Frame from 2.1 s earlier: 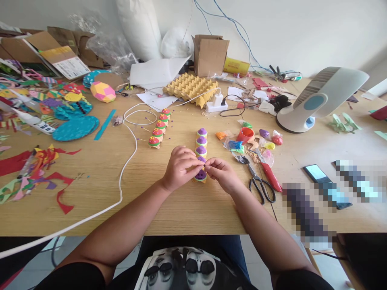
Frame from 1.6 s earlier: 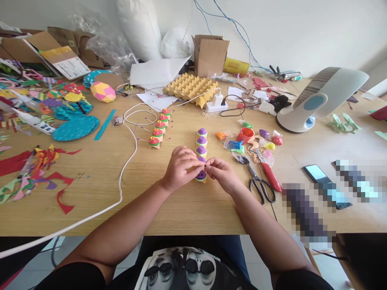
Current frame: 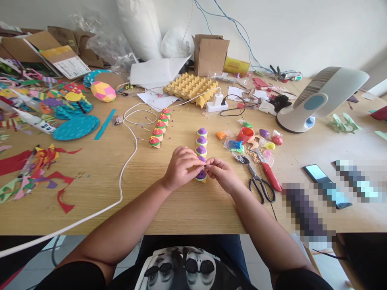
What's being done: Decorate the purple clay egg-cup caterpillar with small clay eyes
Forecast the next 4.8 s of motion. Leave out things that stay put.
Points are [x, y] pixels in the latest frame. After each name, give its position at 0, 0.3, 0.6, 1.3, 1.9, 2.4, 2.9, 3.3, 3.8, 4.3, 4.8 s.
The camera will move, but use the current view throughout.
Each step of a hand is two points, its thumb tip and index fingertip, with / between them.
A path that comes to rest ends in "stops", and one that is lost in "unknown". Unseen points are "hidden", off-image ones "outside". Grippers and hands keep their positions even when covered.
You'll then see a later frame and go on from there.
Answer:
right hand: [206, 166]/[207, 167] [205, 166]/[206, 167] [205, 166]/[206, 167] [213, 160]/[213, 167] [205, 165]/[207, 167] stops

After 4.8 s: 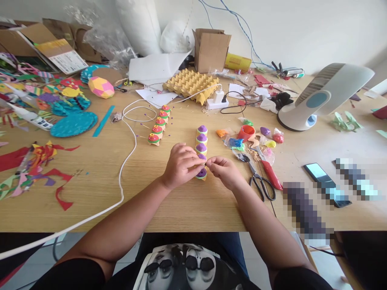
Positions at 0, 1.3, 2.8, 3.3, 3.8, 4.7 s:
left hand: [203, 164]/[205, 163] [197, 157]/[203, 155] [195, 157]/[203, 155] [196, 159]/[203, 158] [196, 159]/[203, 159] [196, 157]/[203, 155]
right hand: [206, 163]/[207, 166] [204, 161]/[203, 162] [203, 157]/[206, 158] [203, 160]/[207, 158] [203, 160]/[206, 158] [201, 157]/[206, 158]

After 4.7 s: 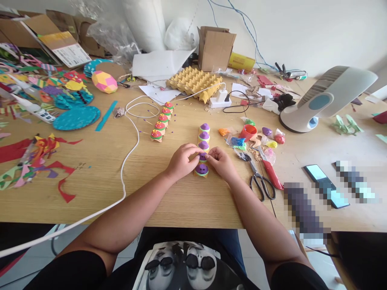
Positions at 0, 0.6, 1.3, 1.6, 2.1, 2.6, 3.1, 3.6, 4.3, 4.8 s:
left hand: [198, 155]/[205, 153] [197, 154]/[204, 152] [196, 152]/[204, 151] [196, 152]/[204, 151] [201, 155]/[207, 155] [209, 163]/[210, 161] [202, 156]/[205, 152] [211, 165]/[211, 159] [209, 161]/[210, 157] [208, 162]/[209, 160]
right hand: [204, 155]/[208, 156] [219, 158]/[221, 151] [220, 147]/[219, 149] [217, 151]/[217, 146] [216, 149]/[216, 162] [207, 156]/[211, 170] [214, 153]/[215, 160] [212, 154]/[213, 170] [209, 157]/[210, 164] [207, 160]/[208, 164]

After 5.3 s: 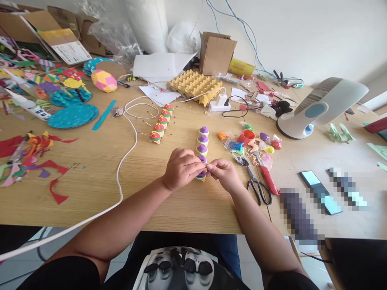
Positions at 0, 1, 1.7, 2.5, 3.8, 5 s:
right hand: [205, 165]/[208, 172] [208, 162]/[208, 166] [209, 160]/[208, 166] [209, 162]/[210, 168] [214, 158]/[215, 165] [214, 157]/[212, 162]

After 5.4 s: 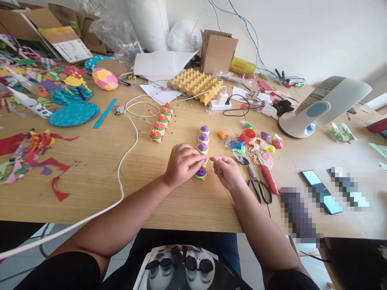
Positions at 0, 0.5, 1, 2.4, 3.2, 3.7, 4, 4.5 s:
right hand: [214, 156]/[212, 162] [213, 156]/[212, 163] [208, 159]/[212, 172] [209, 160]/[208, 164] stops

